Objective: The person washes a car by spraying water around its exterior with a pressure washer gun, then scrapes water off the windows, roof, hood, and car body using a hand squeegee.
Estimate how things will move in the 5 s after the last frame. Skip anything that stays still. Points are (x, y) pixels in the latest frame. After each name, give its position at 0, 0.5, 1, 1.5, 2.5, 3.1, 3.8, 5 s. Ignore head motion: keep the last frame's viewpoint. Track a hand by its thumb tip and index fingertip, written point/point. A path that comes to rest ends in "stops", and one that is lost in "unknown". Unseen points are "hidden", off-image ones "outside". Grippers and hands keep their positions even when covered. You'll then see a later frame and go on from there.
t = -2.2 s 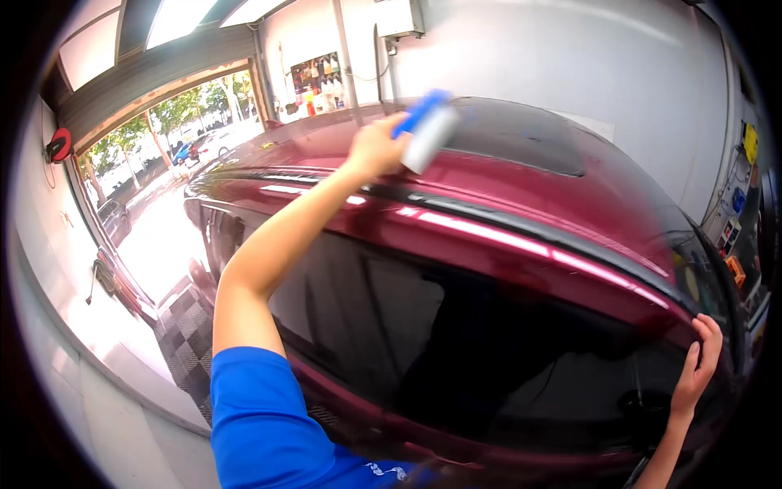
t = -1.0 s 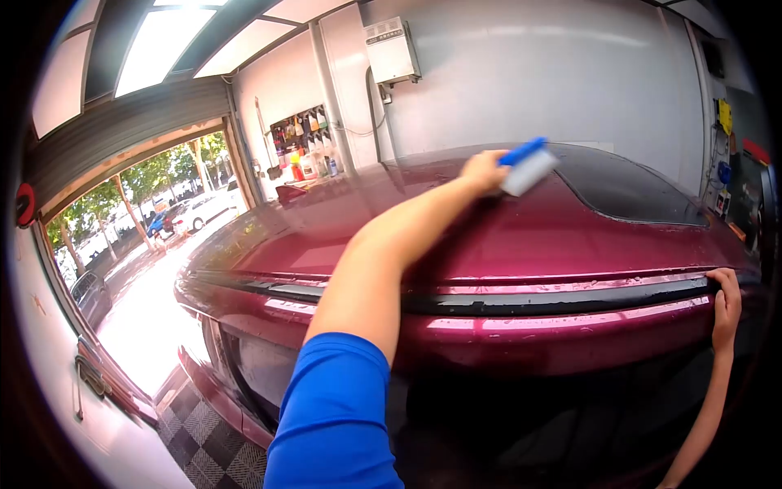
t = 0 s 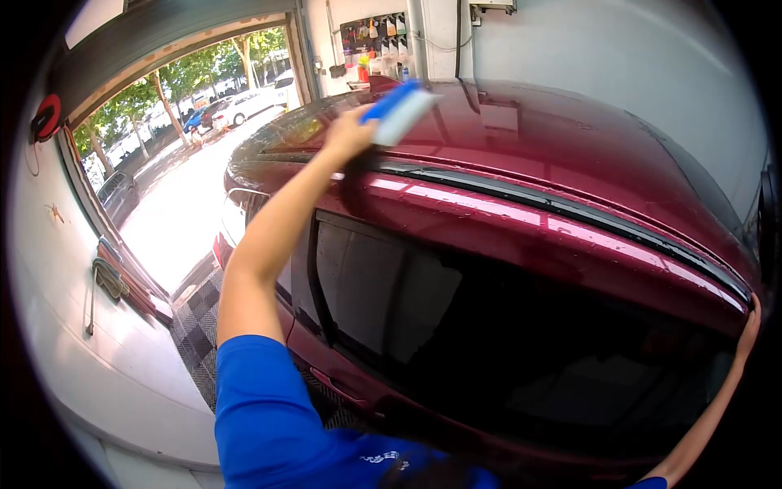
blue hand squeegee with translucent blade: (400, 110) (415, 122) (299, 106) (259, 117) (317, 96) (228, 137) (222, 205) (210, 250)
left hand: (376, 121)/(375, 105) (378, 123)/(393, 103) (285, 114)/(290, 105) (245, 128)/(248, 115) (308, 102)/(313, 93) (221, 146)/(226, 148) (227, 235)/(216, 224) (217, 291)/(208, 283)
right hand: (753, 309)/(755, 294) (360, 203)/(366, 178) (376, 180)/(392, 161) (383, 182)/(389, 161) (255, 159)/(264, 149) (259, 158)/(265, 149) (252, 296)/(254, 281) (201, 288)/(213, 277)

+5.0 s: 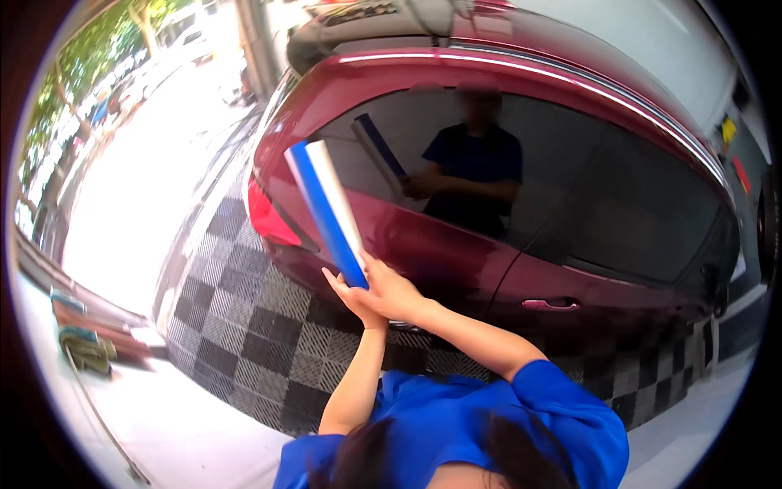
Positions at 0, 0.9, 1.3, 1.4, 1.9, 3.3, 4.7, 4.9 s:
blue hand squeegee with translucent blade: (328, 210) (410, 167) (567, 132) (534, 109) (700, 169) (599, 289) (708, 290) (690, 279)
left hand: (366, 275)/(326, 273) (287, 289)/(266, 260) (299, 252)/(286, 221) (335, 237)/(329, 201) (438, 261)/(437, 228) (541, 267)/(555, 251) (714, 162)/(707, 149) (708, 151)/(701, 137)
right hand: (362, 284)/(372, 254) (425, 239)/(444, 216) (547, 209)/(575, 187) (553, 178)/(562, 143) (707, 209)/(713, 187) (580, 332)/(598, 323) (698, 298)/(703, 301) (681, 307)/(689, 303)

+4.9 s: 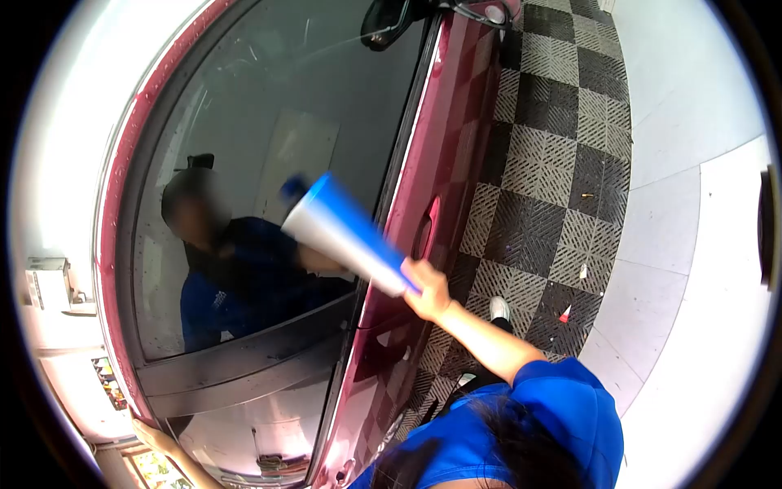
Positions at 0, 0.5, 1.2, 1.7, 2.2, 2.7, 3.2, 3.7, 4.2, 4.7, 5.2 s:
blue hand squeegee with translucent blade: (348, 236) (451, 278) (388, 414) (363, 461) outside outside outside (222, 466) (173, 418) (162, 388) hidden
left hand: (133, 417)/(127, 408) (131, 418)/(122, 403) outside outside outside outside outside (226, 475)/(227, 475) (177, 424)/(177, 425) (165, 394)/(164, 395) (175, 405)/(173, 401)
right hand: (410, 276)/(408, 250) (444, 296)/(448, 294) (383, 415)/(381, 416) (363, 461)/(357, 459) outside outside outside (240, 449)/(243, 449) (233, 430)/(234, 431) (214, 417)/(217, 418) (219, 429)/(221, 430)

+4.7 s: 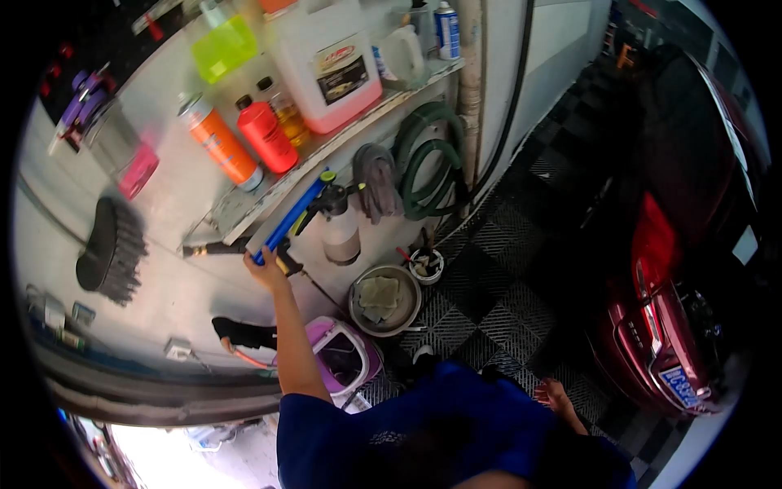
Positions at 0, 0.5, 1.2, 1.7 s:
left hand: (263, 248)/(251, 250) (513, 290)/(515, 269) (582, 436)/(591, 420) (644, 441)/(642, 444)
right hand: (542, 377)/(536, 382) (485, 434)/(481, 439) outside outside

